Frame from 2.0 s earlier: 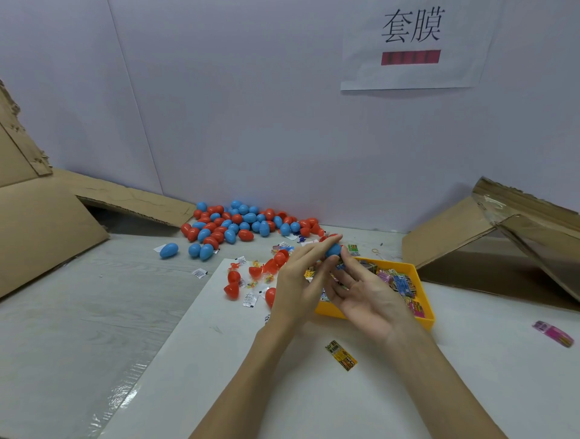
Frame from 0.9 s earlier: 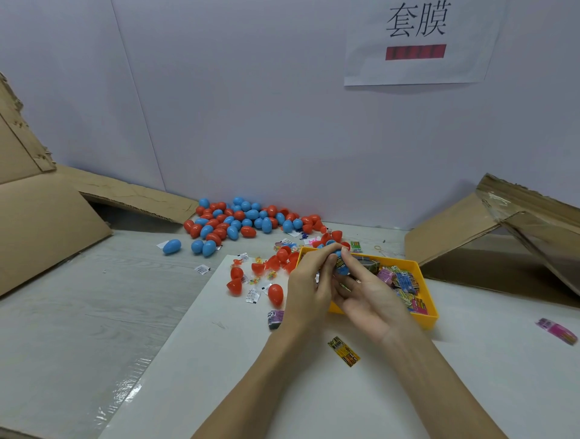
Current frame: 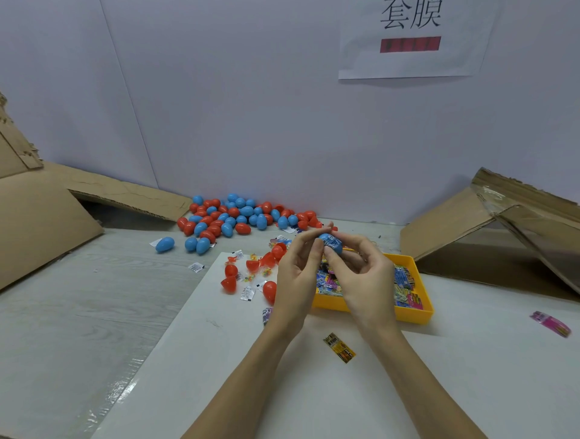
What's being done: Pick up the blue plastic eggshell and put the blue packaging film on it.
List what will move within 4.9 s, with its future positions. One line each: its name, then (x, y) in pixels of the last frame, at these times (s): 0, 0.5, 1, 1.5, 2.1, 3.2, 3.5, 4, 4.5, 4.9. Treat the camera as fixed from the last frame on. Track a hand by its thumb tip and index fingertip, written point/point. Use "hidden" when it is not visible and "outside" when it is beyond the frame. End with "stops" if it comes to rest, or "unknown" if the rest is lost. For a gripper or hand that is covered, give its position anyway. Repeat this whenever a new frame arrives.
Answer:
blue plastic eggshell: (330, 242) (320, 244) (325, 250) (330, 251) (334, 259) (342, 267) (343, 273) (346, 279) (330, 251) (329, 247)
blue packaging film: (333, 243) (321, 246) (325, 253) (331, 257) (334, 263) (342, 267) (342, 271) (342, 276) (329, 250) (328, 248)
left hand: (319, 239)/(327, 226) (314, 236)/(321, 227) (317, 240)/(328, 232) (324, 243)/(336, 231) (326, 246)/(339, 235) (330, 264)/(332, 266) (331, 267)/(332, 270) (334, 270)/(335, 274) (320, 251)/(324, 250) (318, 249)/(318, 246)
right hand: (327, 250)/(333, 232) (330, 246)/(327, 233) (329, 249)/(324, 243) (333, 244)/(319, 240) (333, 246)/(324, 241) (339, 247)/(332, 259) (336, 257)/(334, 264) (336, 262)/(336, 269) (338, 250)/(335, 243) (339, 248)/(337, 243)

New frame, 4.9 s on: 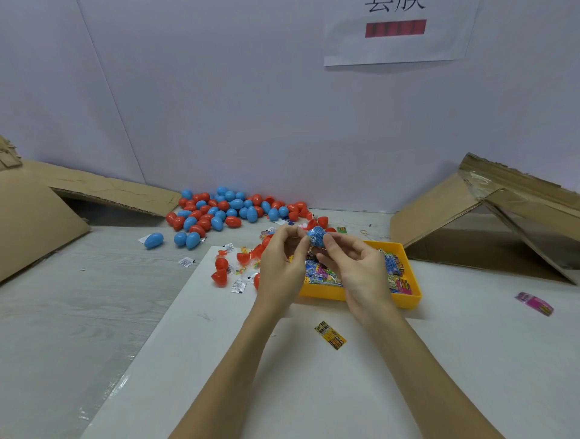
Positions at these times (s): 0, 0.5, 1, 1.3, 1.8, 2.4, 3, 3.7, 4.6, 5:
blue plastic eggshell: (317, 236) (316, 233) (324, 240) (326, 239) (317, 244) (321, 244) (320, 242) (321, 243) (321, 237) (513, 172)
blue packaging film: (316, 237) (316, 236) (325, 242) (326, 241) (315, 245) (320, 244) (320, 241) (321, 245) (321, 237) (513, 172)
left hand: (307, 238)/(307, 235) (309, 232)/(309, 222) (320, 240)/(316, 232) (324, 237)/(316, 226) (326, 245)/(317, 229) (322, 248)/(319, 228) (323, 246)/(318, 234) (318, 245)/(315, 236) (321, 244)/(314, 235) (310, 235)/(317, 245)
right hand: (327, 237)/(326, 232) (307, 252)/(318, 217) (310, 253)/(326, 230) (312, 250)/(328, 229) (308, 259)/(321, 234) (315, 255)/(327, 230) (318, 254)/(326, 224) (316, 258)/(324, 224) (319, 249)/(327, 223) (466, 154)/(457, 158)

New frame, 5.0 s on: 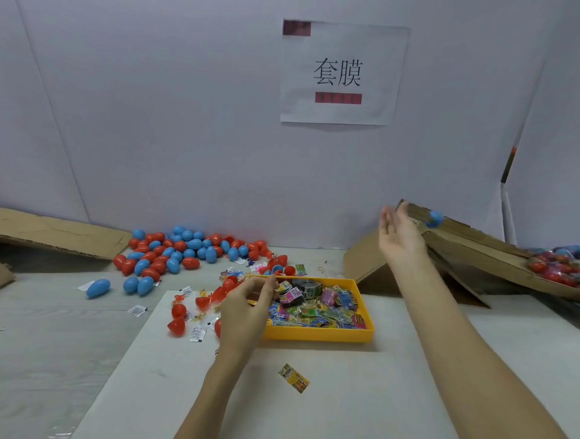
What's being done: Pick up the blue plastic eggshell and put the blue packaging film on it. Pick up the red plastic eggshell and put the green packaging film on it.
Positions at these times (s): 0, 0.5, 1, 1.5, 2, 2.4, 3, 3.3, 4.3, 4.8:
red plastic eggshell: (190, 263) (190, 263) (205, 259) (218, 255) (296, 285) (295, 283) (297, 281) (285, 278) (280, 285) (278, 296)
left hand: (272, 277)/(279, 286) (285, 305)/(279, 293) (218, 256)/(205, 252) (229, 261)/(223, 251) (301, 295)/(292, 276) (298, 291)/(294, 268) (296, 287)/(293, 269) (283, 283)/(284, 267) (278, 282)/(291, 275) (294, 292)/(293, 287)
right hand: (399, 204)/(393, 206) (312, 278)/(300, 278) (313, 279)/(302, 277) (312, 279)/(301, 278) (302, 276)/(296, 274) (305, 273)/(297, 279) (303, 277)/(299, 274) (310, 278)/(305, 276) (308, 284)/(305, 287) (303, 285)/(295, 283)

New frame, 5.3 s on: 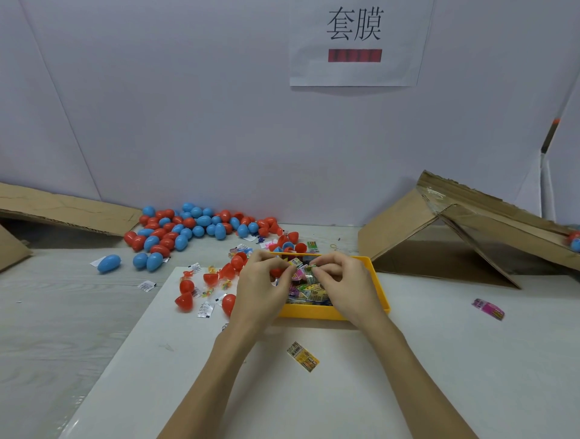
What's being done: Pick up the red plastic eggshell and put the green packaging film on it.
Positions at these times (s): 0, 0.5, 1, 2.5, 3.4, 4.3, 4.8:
red plastic eggshell: (276, 271) (283, 257) (299, 256) (303, 258) (303, 253) (302, 261) (304, 261)
green packaging film: (300, 264) (305, 259) (318, 260) (312, 258) (311, 255) (308, 261) (312, 259)
left hand: (296, 266)/(295, 264) (297, 261)/(297, 253) (302, 259)/(297, 238) (306, 269)/(302, 245) (303, 260)/(304, 237) (299, 275)/(305, 244) (305, 278)/(306, 248)
right hand: (316, 265)/(315, 260) (332, 246)/(318, 272) (324, 257)/(319, 256) (314, 256)/(313, 247) (309, 250)/(295, 254) (296, 263)/(304, 254) (298, 262)/(313, 249)

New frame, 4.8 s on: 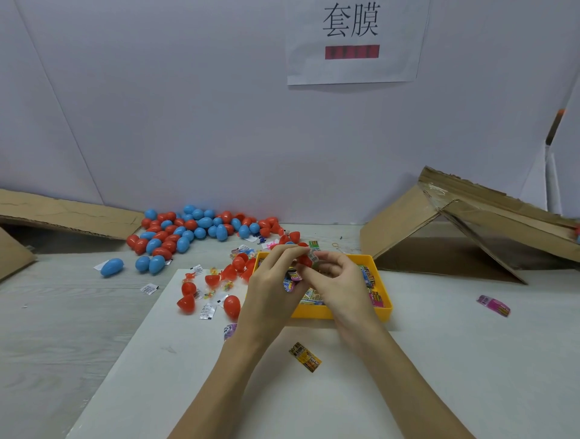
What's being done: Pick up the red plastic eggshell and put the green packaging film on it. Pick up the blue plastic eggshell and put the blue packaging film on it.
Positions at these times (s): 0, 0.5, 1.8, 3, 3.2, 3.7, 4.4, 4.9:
blue plastic eggshell: (156, 264) (156, 264) (156, 264) (270, 254) (302, 265) (303, 258) (296, 254) (256, 250)
left hand: (306, 277)/(306, 248) (306, 277)/(304, 251) (305, 282)/(297, 263) (281, 257)/(276, 237) (306, 273)/(308, 251) (305, 264)/(301, 243) (290, 253)/(293, 246) (242, 241)/(256, 246)
right hand: (298, 262)/(314, 248) (297, 261)/(308, 252) (331, 250)/(317, 254) (323, 255)/(311, 256) (312, 261)/(305, 251) (308, 260)/(305, 261) (318, 257)/(308, 251) (315, 260)/(305, 254)

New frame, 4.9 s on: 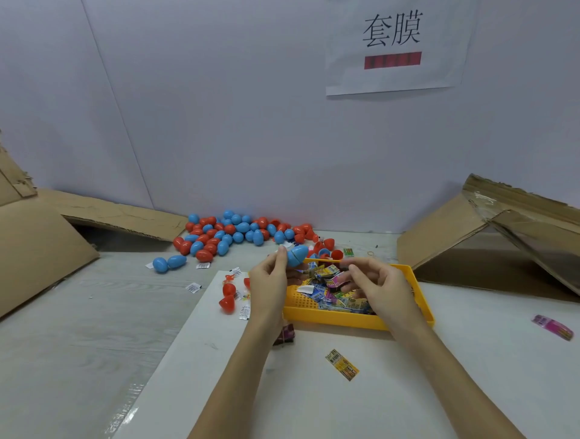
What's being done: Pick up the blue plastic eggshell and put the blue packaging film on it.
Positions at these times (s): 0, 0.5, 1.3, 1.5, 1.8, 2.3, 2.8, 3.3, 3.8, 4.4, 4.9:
blue plastic eggshell: (296, 255) (330, 268) (338, 268) (337, 271) (302, 256) (291, 265) (294, 267) (295, 267) (304, 269) (327, 278) (325, 278)
blue packaging film: hidden hidden hidden hidden hidden hidden hidden (317, 294) (339, 283) (347, 276) (348, 269)
left hand: (281, 247)/(295, 252) (320, 253)/(322, 265) (332, 254)/(334, 261) (343, 271)/(335, 264) (304, 253)/(300, 249) (293, 262)/(290, 247) (296, 262)/(293, 248) (297, 263)/(296, 249) (307, 266)/(307, 252) (340, 276)/(335, 262) (342, 268)/(336, 263)
right hand: (352, 268)/(342, 261) (335, 268)/(332, 242) (334, 280)/(335, 248) (336, 281)/(334, 245) (339, 277)/(333, 268) (322, 288)/(315, 290) (321, 291)/(321, 300) (321, 291)/(324, 299) (347, 281)/(347, 266) (352, 266)/(351, 264) (356, 264)/(353, 258)

